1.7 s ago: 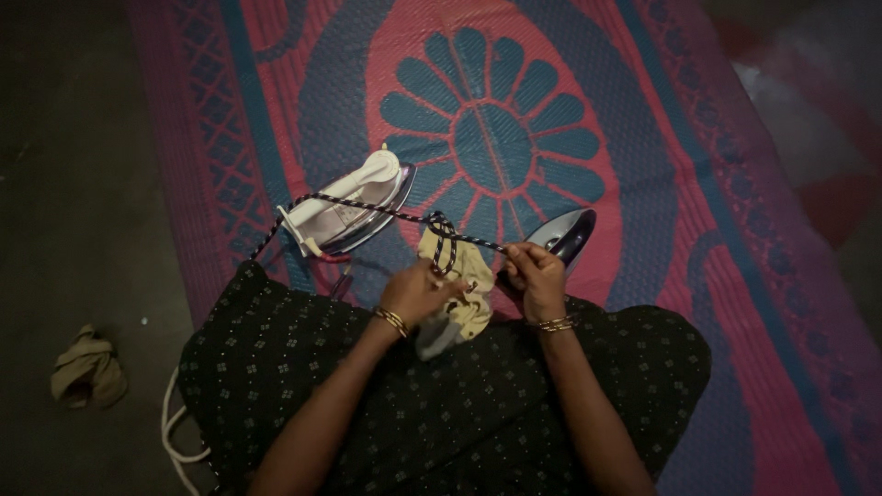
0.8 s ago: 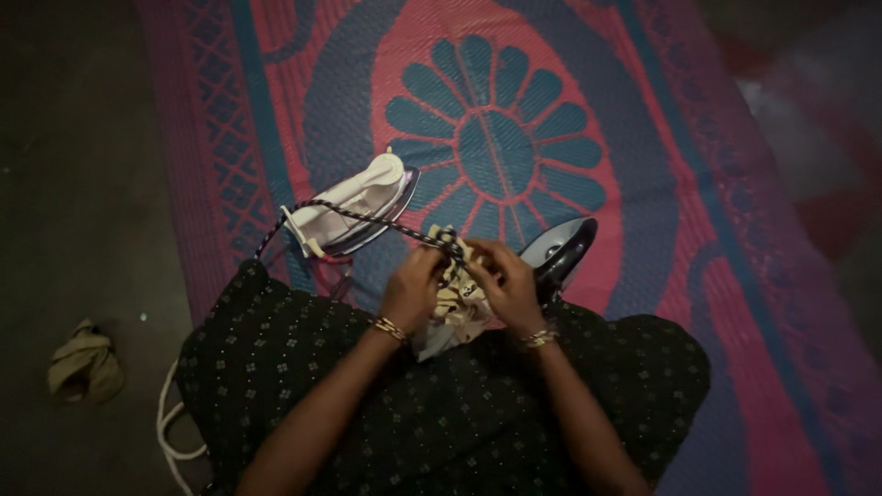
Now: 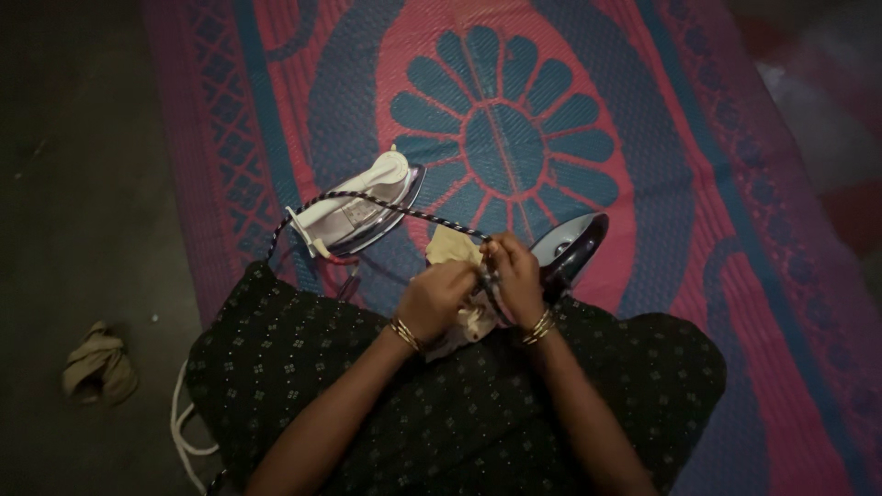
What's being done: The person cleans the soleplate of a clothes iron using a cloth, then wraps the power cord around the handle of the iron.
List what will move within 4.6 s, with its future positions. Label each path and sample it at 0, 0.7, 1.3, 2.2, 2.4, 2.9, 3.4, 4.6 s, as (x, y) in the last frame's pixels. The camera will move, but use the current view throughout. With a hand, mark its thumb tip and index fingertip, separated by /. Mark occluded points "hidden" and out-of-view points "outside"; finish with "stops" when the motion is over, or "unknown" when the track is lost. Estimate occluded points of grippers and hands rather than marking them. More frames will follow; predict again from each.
black-and-white braided power cord: (462, 230) (466, 244) (456, 281) (458, 269) (444, 260) (455, 263) (479, 266) (477, 260)
left hand: (471, 294)/(475, 274) (466, 276)/(469, 261) (471, 293)/(478, 290) (425, 244)/(422, 240) (410, 225)/(409, 219) (452, 259)/(457, 251) (476, 280)/(479, 260) (458, 266)/(462, 255)
right hand: (492, 244)/(483, 248) (493, 268)/(482, 280) (502, 263)/(495, 257) (544, 272)/(541, 268) (509, 290)/(517, 286) (502, 279)/(501, 271) (528, 261)/(525, 254) (493, 272)/(490, 260)

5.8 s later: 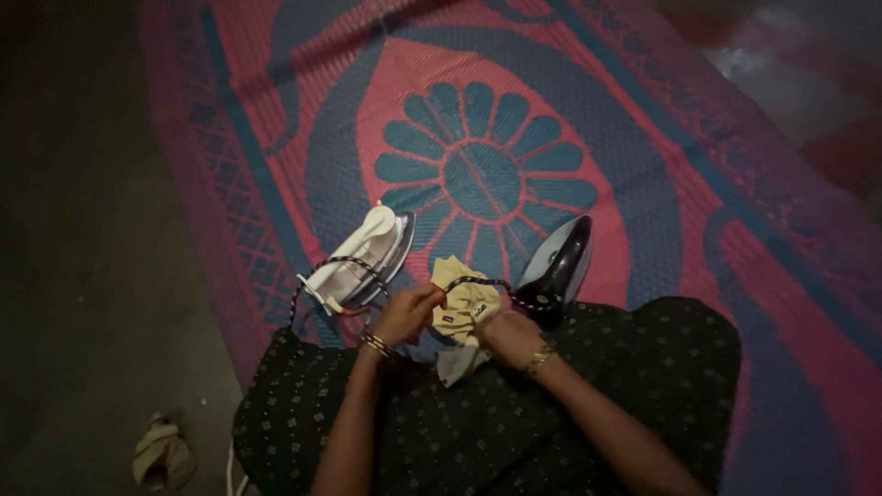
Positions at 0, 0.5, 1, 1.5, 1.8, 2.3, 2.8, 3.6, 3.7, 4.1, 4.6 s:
pale yellow cloth: (463, 310) (452, 310) (463, 321) (484, 326) (478, 329) (496, 329) (494, 321) (455, 311) (456, 312) (475, 291) (438, 290)
black-and-white braided power cord: (452, 284) (371, 269) (379, 266) (390, 271) (389, 275) (387, 273) (391, 278) (493, 289) (493, 291) (491, 295) (326, 275)
left hand: (440, 294)/(444, 308) (442, 320)/(446, 302) (464, 312)/(450, 270) (484, 320)/(478, 284) (473, 324)/(473, 289) (471, 328)/(478, 291) (494, 351)/(483, 291) (444, 317)/(437, 293) (444, 319)/(434, 295) (470, 307)/(455, 288) (440, 292)/(428, 278)
right hand: (483, 337)/(476, 329) (479, 326)/(473, 274) (473, 318)/(471, 281) (501, 296)/(497, 265) (495, 289)/(494, 305) (528, 266)/(528, 279) (514, 275)/(515, 287) (555, 252)/(556, 266) (555, 253)/(556, 267) (511, 295)/(514, 287) (485, 305)/(491, 307)

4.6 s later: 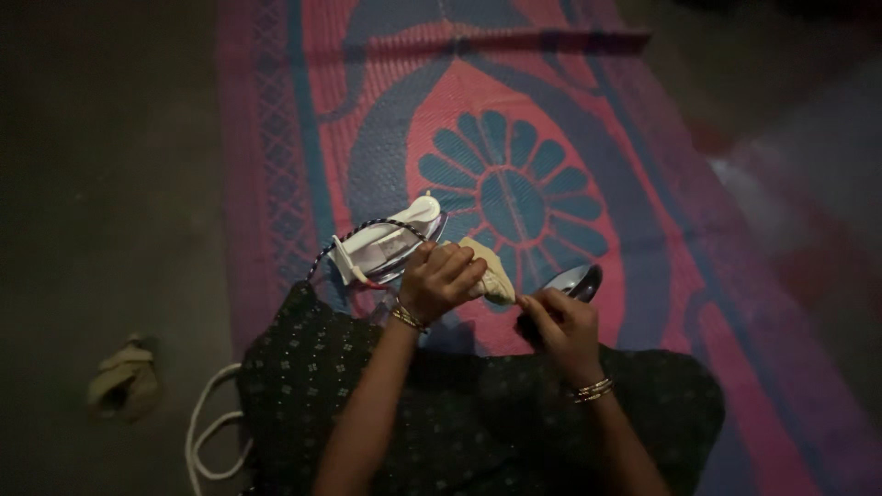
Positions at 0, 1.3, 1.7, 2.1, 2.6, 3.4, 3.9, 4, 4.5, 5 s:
pale yellow cloth: (488, 273) (463, 301) (425, 289) (430, 285) (406, 268) (349, 244) (496, 314) (491, 312) (473, 275) (457, 310)
black-and-white braided power cord: (400, 225) (354, 252) (453, 281) (496, 276) (482, 273) (449, 273) (558, 320) (554, 318) (543, 264) (508, 293)
left hand: (485, 276)/(478, 261) (470, 300)/(446, 263) (397, 241)/(397, 228) (408, 245)/(401, 239) (367, 238)/(369, 229) (336, 213)/(334, 196) (469, 264)/(484, 244) (463, 266)/(478, 244) (455, 258)/(465, 239) (443, 318)/(459, 255)
right hand: (526, 299)/(528, 303) (494, 297)/(485, 282) (456, 298)/(456, 283) (530, 291)/(528, 288) (568, 309)/(566, 304) (542, 314)/(534, 318) (586, 291)/(591, 285) (596, 288)/(599, 281) (534, 305)/(534, 278) (519, 299)/(516, 290)

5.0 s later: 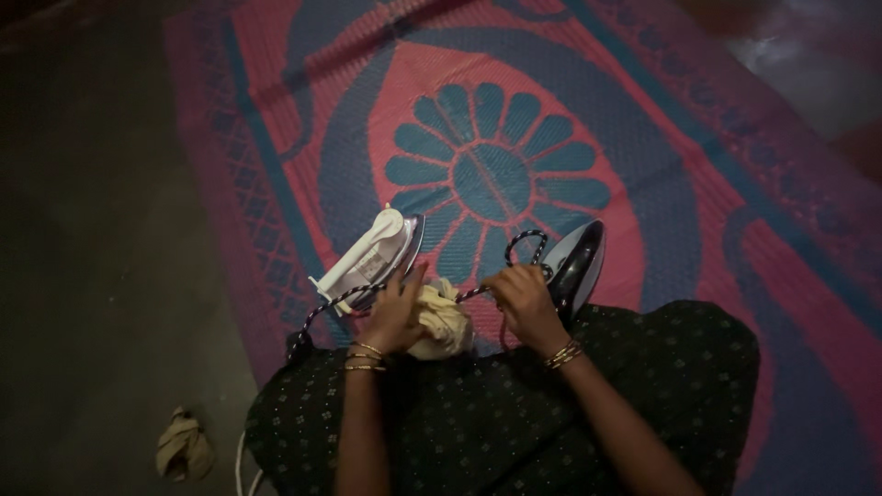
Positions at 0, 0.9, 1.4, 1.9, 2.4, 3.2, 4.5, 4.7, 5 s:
pale yellow cloth: (440, 320) (422, 304) (435, 273) (435, 287) (385, 321) (512, 295) (515, 297) (478, 309) (430, 323)
black-and-white braided power cord: (475, 292) (462, 293) (484, 294) (478, 294) (448, 286) (541, 263) (594, 257) (557, 257) (536, 287)
left hand: (429, 331)/(425, 265) (386, 281)/(394, 264) (469, 324)/(472, 308) (465, 305)/(457, 296) (325, 311)/(321, 301) (506, 271)/(505, 261) (518, 273)/(505, 265) (472, 297)/(463, 288) (403, 298)/(405, 291)
right hand: (492, 292)/(487, 284) (497, 289)/(494, 279) (484, 301)/(482, 291) (489, 297)/(488, 288) (519, 277)/(519, 268) (530, 289)/(529, 278) (569, 282)/(573, 260) (506, 301)/(497, 285) (479, 325)/(460, 307)

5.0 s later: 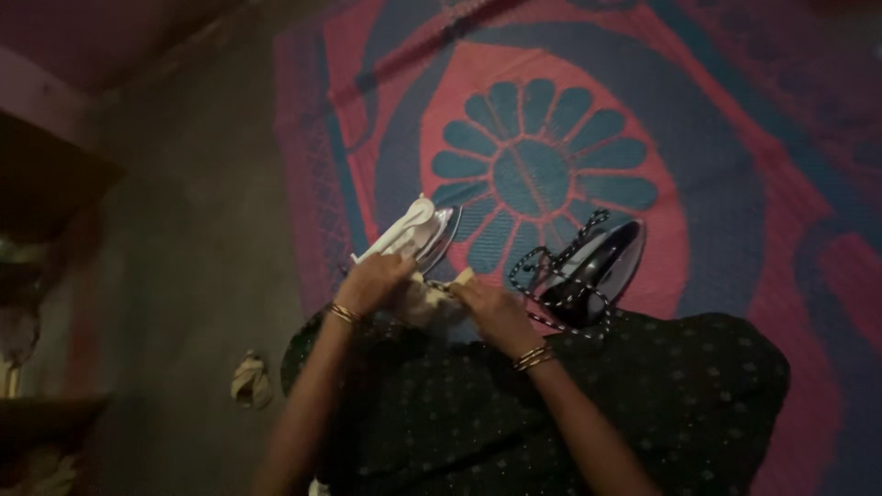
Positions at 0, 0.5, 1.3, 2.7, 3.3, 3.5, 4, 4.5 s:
pale yellow cloth: (430, 298) (448, 256) (496, 295) (472, 310) (445, 297) (465, 316) (465, 318) (473, 320)
black-and-white braided power cord: (537, 273) (510, 260) (555, 262) (590, 251) (544, 236) (540, 234) (528, 229) (526, 231)
left hand: (406, 271)/(408, 264) (479, 236)/(456, 226) (487, 272)/(477, 258) (460, 266)/(477, 263) (403, 261)/(431, 263) (437, 261)/(482, 266) (462, 276)/(483, 265) (430, 255)/(453, 258)
right hand: (472, 304)/(454, 285) (528, 272)/(522, 264) (652, 265)/(641, 276) (492, 293)/(493, 283) (529, 262)/(527, 249) (517, 263)/(513, 253) (481, 277)/(487, 252) (482, 318)/(479, 287)

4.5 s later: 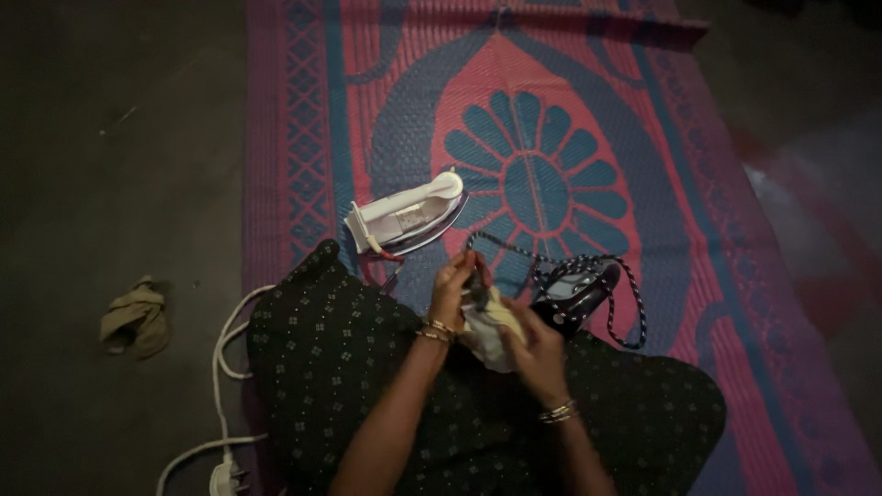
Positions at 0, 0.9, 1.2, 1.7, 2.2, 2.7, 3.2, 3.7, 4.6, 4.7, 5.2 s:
pale yellow cloth: (491, 328) (481, 326) (496, 338) (486, 317) (513, 314) (470, 335) (472, 323) (473, 328) (478, 300) stops
black-and-white braided power cord: (572, 265) (576, 239) (577, 239) (571, 247) (569, 253) (557, 258) (563, 252) (569, 253) stops
left hand: (463, 252)/(481, 262) (477, 264)/(494, 272) (475, 261)/(492, 269) (468, 256)/(487, 265) (479, 256)/(497, 264) (453, 248)/(468, 257) (455, 249)/(464, 257) (456, 253)/(465, 263) (461, 249)/(474, 260) stops
right hand: (502, 329)/(506, 298) (495, 336)/(484, 303) (521, 342)/(501, 313) (484, 341)/(478, 315) (510, 305)/(524, 296) (474, 316)/(476, 304) (471, 313)/(470, 292) (474, 316)/(472, 301) (469, 314)/(475, 277) (474, 308)/(479, 274) (475, 317)/(476, 293)

